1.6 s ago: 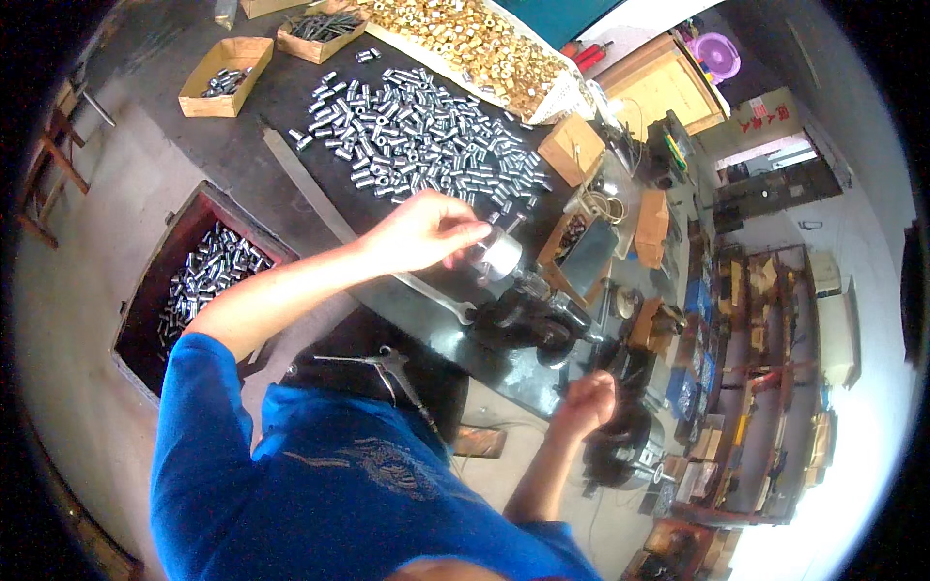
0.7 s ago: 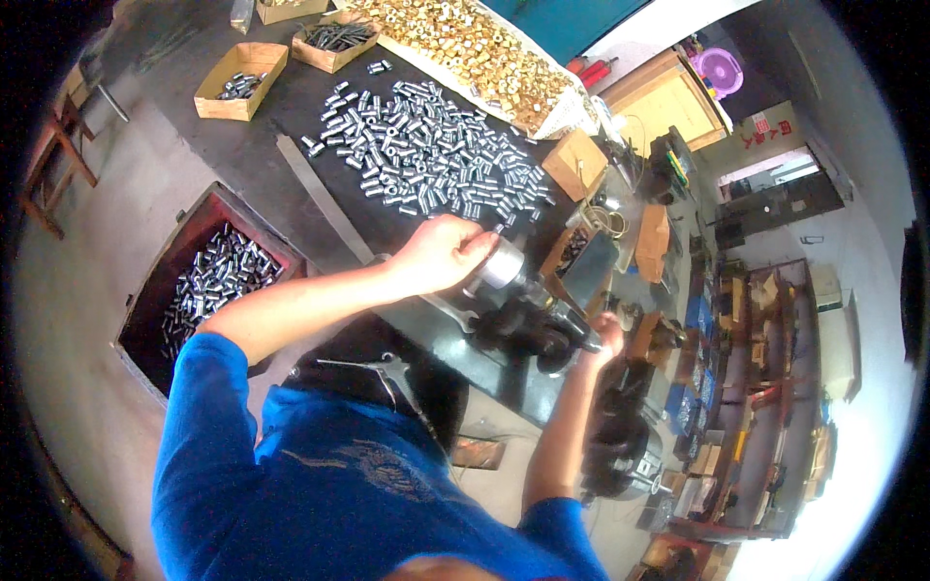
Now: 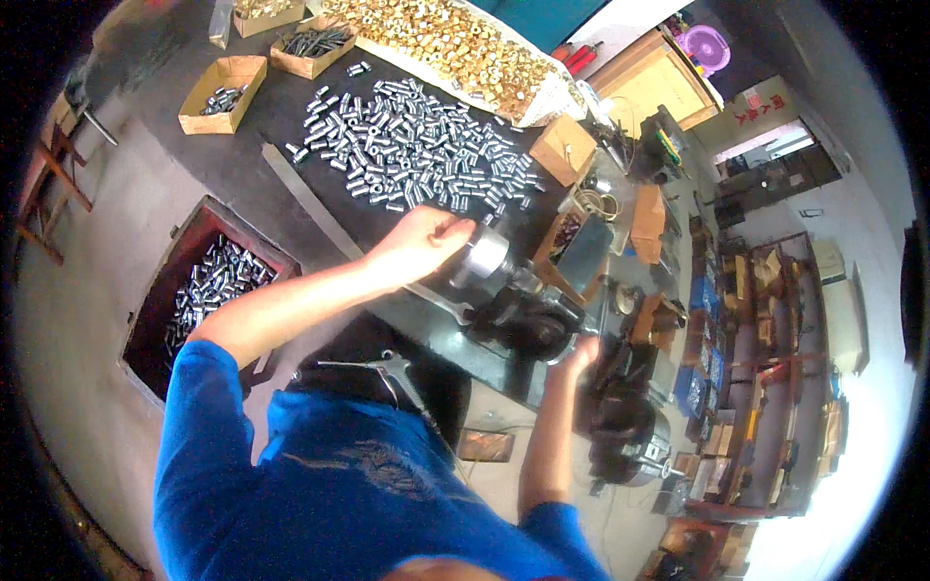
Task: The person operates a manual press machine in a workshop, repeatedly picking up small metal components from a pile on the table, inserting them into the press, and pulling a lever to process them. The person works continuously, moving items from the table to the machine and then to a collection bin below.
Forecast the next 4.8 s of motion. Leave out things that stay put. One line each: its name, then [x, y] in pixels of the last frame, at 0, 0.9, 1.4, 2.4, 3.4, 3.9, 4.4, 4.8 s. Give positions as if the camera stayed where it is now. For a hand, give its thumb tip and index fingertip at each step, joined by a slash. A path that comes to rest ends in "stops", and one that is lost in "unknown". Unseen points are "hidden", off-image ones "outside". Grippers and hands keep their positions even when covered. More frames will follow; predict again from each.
machine crank handle: [578, 346] [563, 358] [563, 358] [566, 368] [590, 375] [614, 321] [568, 353] [612, 351]
left hand: [474, 227]/[455, 255] [257, 272]/[244, 280] [471, 219]/[472, 213] [460, 241]/[465, 236] [459, 242]/[464, 237] [463, 244]/[471, 234] [465, 224]/[441, 250] [458, 218]/[435, 246]
right hand: [590, 325]/[583, 321] [585, 354]/[567, 351] [578, 355]/[566, 353] [584, 365]/[579, 360] [611, 374]/[598, 380] [636, 310]/[629, 308] [582, 344]/[576, 343] [644, 344]/[632, 344]

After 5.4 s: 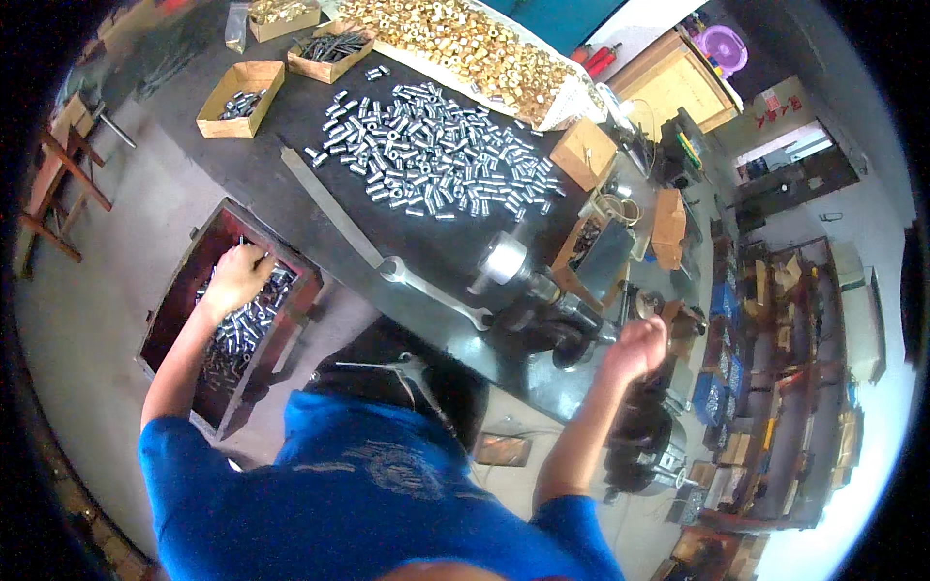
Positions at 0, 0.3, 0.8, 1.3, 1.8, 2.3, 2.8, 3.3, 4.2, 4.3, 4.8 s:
machine crank handle: [634, 334] [607, 393] [583, 373] [586, 378] [620, 380] [600, 350] [641, 333] [636, 329] [630, 377] [608, 390] [634, 352]
small silver metal sleeve: hidden hidden [462, 219] [490, 247] [490, 250] [492, 246] [490, 246] [494, 246] [487, 250] [485, 252] hidden
left hand: [273, 260]/[263, 267] [385, 232]/[381, 224] [458, 227]/[453, 217] [484, 241]/[488, 240] [487, 240]/[487, 245] [485, 251]/[495, 243] [483, 253]/[493, 243] [493, 242]/[486, 252] [490, 234]/[488, 248] [494, 237]/[490, 249] [303, 265]/[301, 261]
right hand: [661, 325]/[651, 320] [634, 395]/[616, 392] [600, 371]/[595, 365] [608, 374]/[598, 372] [646, 376]/[634, 376] [613, 327]/[610, 320] [664, 320]/[655, 320] [657, 315]/[649, 313] [661, 375]/[645, 371] [633, 389]/[616, 388] [668, 347]/[650, 348]

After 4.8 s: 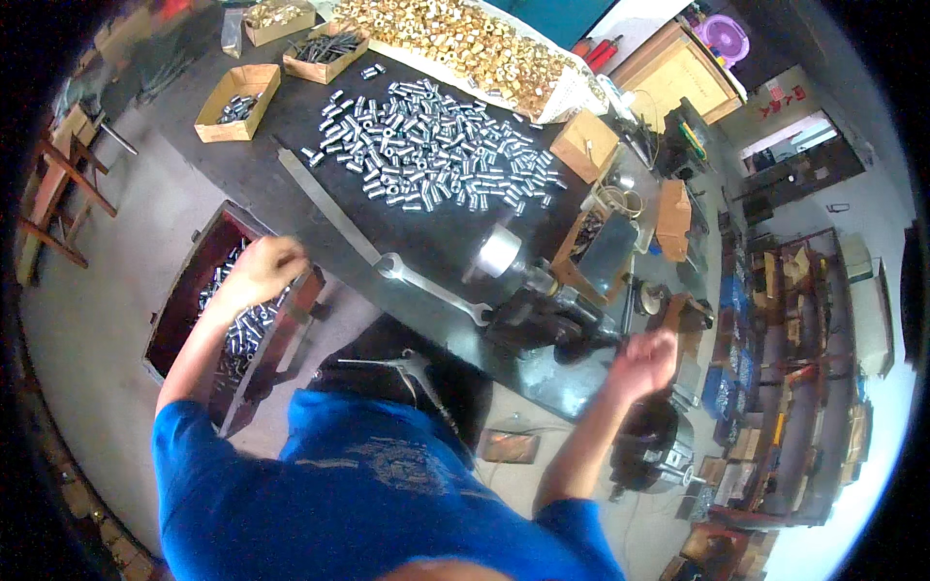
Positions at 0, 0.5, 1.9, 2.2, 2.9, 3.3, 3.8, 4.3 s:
machine crank handle: [639, 347] [586, 361] [593, 379] [644, 354] [645, 356] [622, 385] [645, 340] [620, 327]
small silver metal sleeve: hidden hidden [489, 241] [486, 243] [491, 241] [487, 244] [486, 240] [465, 242]
left hand: [302, 263]/[300, 259] [459, 212]/[459, 205] [480, 239]/[487, 231] [481, 242]/[488, 236] [484, 243]/[493, 234] [485, 237]/[477, 248] [490, 225]/[481, 245] [471, 223]/[469, 238]
right hand: [674, 342]/[655, 343] [609, 356]/[597, 353] [616, 375]/[608, 373] [674, 346]/[658, 351] [672, 347]/[664, 349] [646, 382]/[633, 384] [672, 330]/[662, 325] [630, 317]/[621, 313]

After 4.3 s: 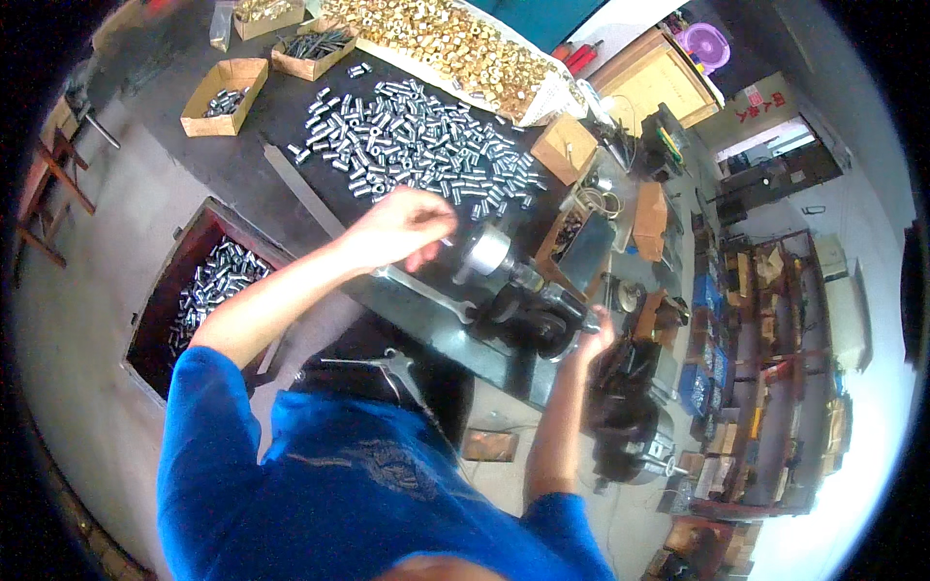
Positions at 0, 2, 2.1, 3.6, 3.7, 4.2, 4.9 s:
machine crank handle: [594, 322] [584, 378] [592, 376] [619, 351] [622, 324] [595, 316] [580, 343]
left hand: [453, 222]/[450, 237] [462, 238]/[472, 232] [462, 239]/[472, 233] [481, 226]/[461, 239] [479, 227]/[460, 241] [483, 225]/[457, 242] [472, 215]/[441, 241]
right hand: [604, 312]/[596, 309] [606, 371]/[596, 370] [615, 370]/[602, 370] [642, 339]/[633, 342] [643, 311]/[636, 311] [602, 296]/[595, 294] [593, 322]/[587, 323]

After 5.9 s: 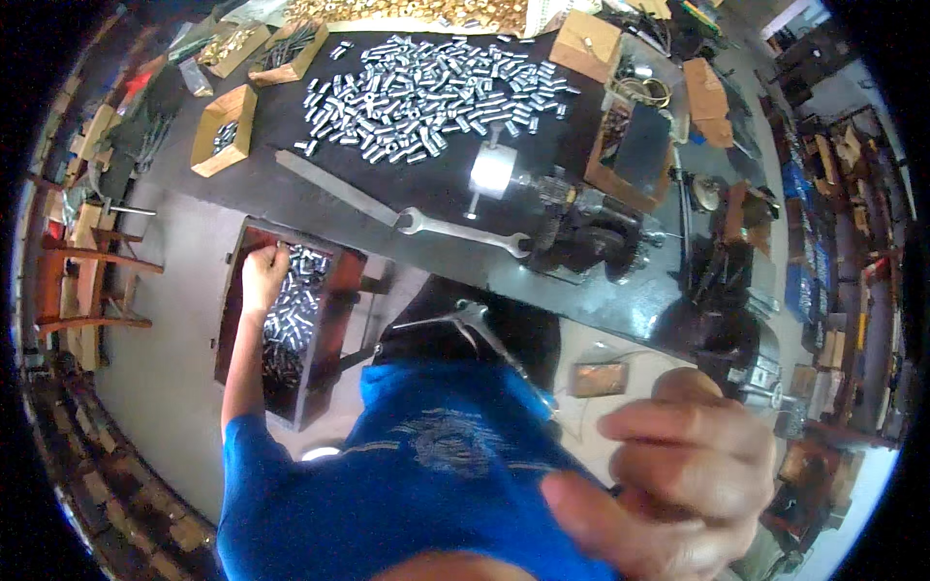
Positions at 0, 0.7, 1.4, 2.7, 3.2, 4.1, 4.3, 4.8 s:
machine crank handle: [636, 270] [636, 270] [636, 270] [638, 296] [668, 219] [676, 215] [683, 242] [651, 261]
left hand: [285, 250]/[280, 267] [455, 169]/[452, 163] [507, 141]/[503, 131] [474, 169]/[480, 160] [472, 175]/[479, 162] [479, 175]/[484, 165] [477, 170]/[479, 172] [479, 156]/[465, 177]
right hand: [529, 554]/[532, 559] [587, 370]/[578, 324] [637, 354]/[631, 322] [689, 283]/[681, 281] [689, 197]/[679, 193] [705, 197]/[700, 193] [726, 225]/[716, 223] [663, 236]/[654, 234]

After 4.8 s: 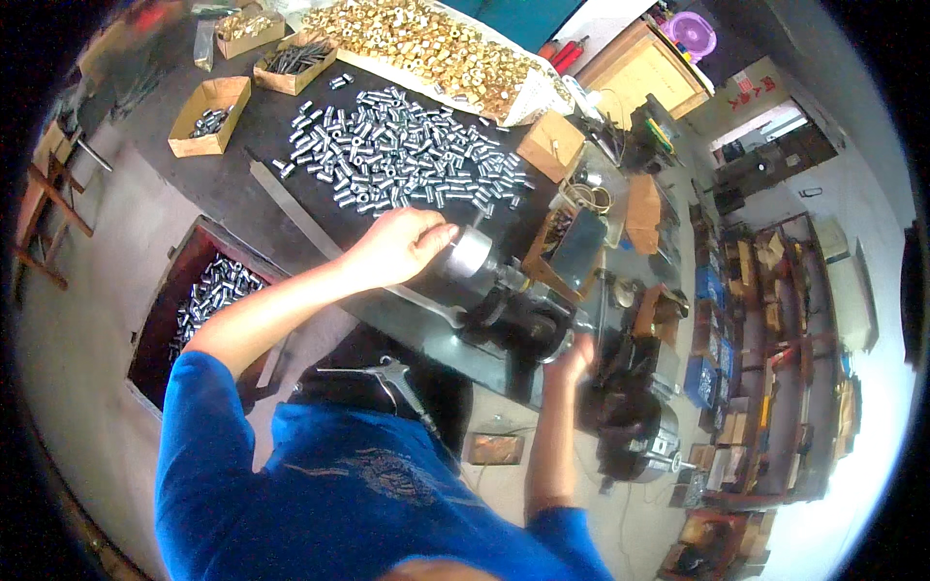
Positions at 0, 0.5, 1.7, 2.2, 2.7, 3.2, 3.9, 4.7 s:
machine crank handle: [573, 346] [612, 355] [602, 319] [552, 353] stops
air blow gun with long nozzle: [391, 373] [391, 373] [391, 373] [391, 373] [408, 386] [465, 428] [473, 460] [433, 418]
small silver metal sleeve: [452, 243] [438, 244] [437, 228] [362, 339] [310, 350] [314, 349] [314, 355] [326, 356]
left hand: [453, 230]/[432, 245] [435, 251]/[424, 269] [442, 210]/[423, 238] [351, 335]/[355, 330] [298, 352]/[314, 338] [304, 335]/[317, 345] [304, 339]/[315, 352] [321, 344]/[327, 358]
right hand: [582, 325]/[574, 323] [639, 343]/[631, 341] [616, 305]/[610, 301] [521, 417]/[522, 397] [423, 412]/[419, 397] [461, 467]/[444, 454] [483, 477]/[481, 479] [437, 440]/[429, 422]

